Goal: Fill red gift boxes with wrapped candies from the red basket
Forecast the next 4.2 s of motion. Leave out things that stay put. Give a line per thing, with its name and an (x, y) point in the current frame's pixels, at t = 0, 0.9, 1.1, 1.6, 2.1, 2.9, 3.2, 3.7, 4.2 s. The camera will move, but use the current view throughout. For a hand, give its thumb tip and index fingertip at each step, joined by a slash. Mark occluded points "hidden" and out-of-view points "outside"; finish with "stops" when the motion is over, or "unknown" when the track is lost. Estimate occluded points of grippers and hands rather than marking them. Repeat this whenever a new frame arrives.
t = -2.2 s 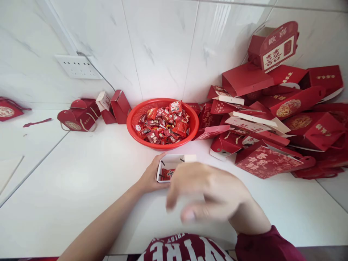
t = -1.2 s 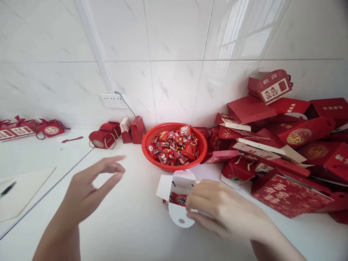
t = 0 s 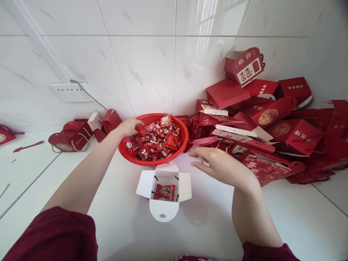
red and white wrapped candy: hidden hidden (144, 137) (170, 175) hidden hidden hidden (165, 187) (165, 187)
red wrapped candy packet: hidden hidden hidden hidden hidden hidden hidden (158, 150) (150, 148)
left hand: (138, 133)/(144, 127) (149, 142)/(147, 140) (147, 138)/(145, 138) (169, 175)/(175, 177) (170, 181)/(176, 177) (162, 209)/(156, 172) (167, 215)/(157, 169) (166, 211)/(159, 171) (164, 212)/(159, 172)
right hand: (194, 163)/(189, 158) (195, 164)/(190, 159) (196, 165)/(190, 160) (196, 169)/(190, 163) (186, 178)/(182, 176) unknown

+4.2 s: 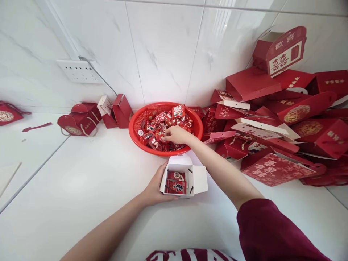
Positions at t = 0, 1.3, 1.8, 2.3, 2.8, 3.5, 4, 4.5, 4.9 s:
small red gift box with dark cord handles: (178, 181) (182, 181) (180, 179) (182, 181) (184, 181) (186, 180) (187, 190) (175, 198) (146, 192)
red wrapped candy packet: (162, 136) (176, 175) (177, 176) (179, 177) (180, 178) hidden hidden hidden hidden
left hand: (178, 200)/(172, 161) (180, 199)/(174, 161) (180, 197)/(174, 161) (180, 201)/(173, 161) (158, 183)/(158, 172) (176, 194)/(176, 186) (176, 189)/(180, 182) (180, 193)/(183, 172) (154, 201)/(167, 185)
right hand: (163, 139)/(167, 141) (186, 177)/(183, 182) (179, 174)/(179, 177) unknown

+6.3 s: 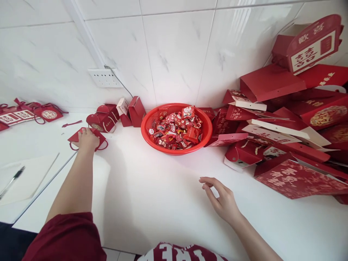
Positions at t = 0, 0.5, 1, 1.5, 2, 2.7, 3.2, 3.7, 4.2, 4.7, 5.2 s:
small red gift box with dark cord handles: (87, 139) (88, 132) stops
small red gift box with gold cord handles: (243, 154) (243, 154) (243, 154) (243, 154) (243, 154) (243, 154) (247, 170) (225, 192) (188, 183) (193, 185) (187, 185)
large red floral gift box: (296, 178) (296, 178) (296, 178) (296, 178) (296, 178) (296, 178) (296, 178) (296, 178) (296, 178) outside (312, 221)
left hand: (98, 134)/(87, 129) (102, 129)/(90, 124) (102, 127)/(97, 120) (103, 125)/(88, 120) (177, 175)/(191, 172) (197, 197)/(206, 182) (197, 197)/(206, 182) (189, 169)/(193, 166) (188, 174)/(193, 167) (196, 182)/(200, 167) (183, 180)/(198, 168)
right hand: (207, 187)/(201, 181) (204, 183)/(199, 179) (204, 183)/(199, 178) (203, 183)/(198, 177) (243, 169)/(240, 159) (247, 168)/(244, 158) (291, 153)/(283, 171) (261, 183)/(250, 186) (255, 170)/(261, 158) (280, 199)/(283, 193) (261, 196)/(279, 185)

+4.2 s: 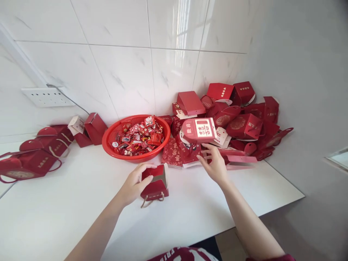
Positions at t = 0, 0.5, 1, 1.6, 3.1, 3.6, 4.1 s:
small red gift box with gold cord handles: (154, 184) (158, 183) (154, 186) (143, 189) (153, 179) (150, 184) (144, 184)
red gift box with double happiness panel: (198, 131) (198, 131) (198, 131) (191, 179) (187, 133) stops
red gift box with cartoon wedding couple: (189, 152) (189, 152) (189, 152) (189, 152) (189, 152) (189, 152) (192, 187)
large red floral gift box: (237, 159) (255, 181) (237, 180) (234, 187) stops
left hand: (153, 175)/(157, 169) (159, 180)/(162, 166) (150, 182)/(161, 168) (138, 173)/(140, 170) (132, 179)/(139, 173) (142, 188)/(150, 180) (142, 194)/(148, 193)
right hand: (199, 156)/(202, 147) (216, 172)/(214, 166) (210, 176)/(218, 164) (195, 193)/(194, 164) unknown

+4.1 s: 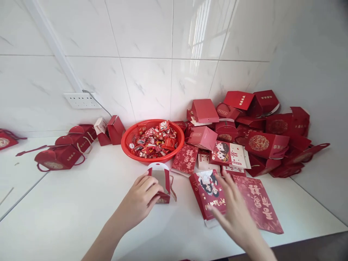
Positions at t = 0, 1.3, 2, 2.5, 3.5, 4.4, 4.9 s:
small red gift box with gold cord handles: (160, 184) (164, 179) (166, 181) (169, 182) (169, 192) (164, 184) (162, 176)
red gift box with cartoon wedding couple: (209, 194) (285, 184) stops
left hand: (158, 194)/(163, 193) (156, 185)/(152, 168) (151, 187)/(147, 181) (159, 184)/(150, 191) (169, 215)/(164, 170) (167, 200)/(160, 173) (164, 186)/(158, 163)
right hand: (208, 204)/(215, 179) (276, 158)/(277, 158) (178, 180)/(178, 182) (180, 179)/(177, 170) (177, 213)/(169, 171) (167, 201)/(170, 167) (179, 139)/(174, 138)

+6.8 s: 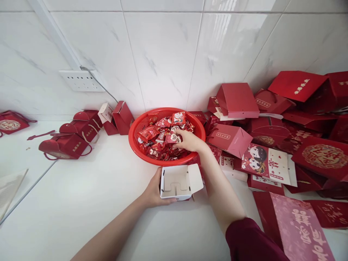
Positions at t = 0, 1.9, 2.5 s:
red and white wrapped candy: (174, 138) (172, 189) (177, 193)
right hand: (174, 146)/(171, 136) (179, 184)/(178, 185) (192, 138)/(187, 140)

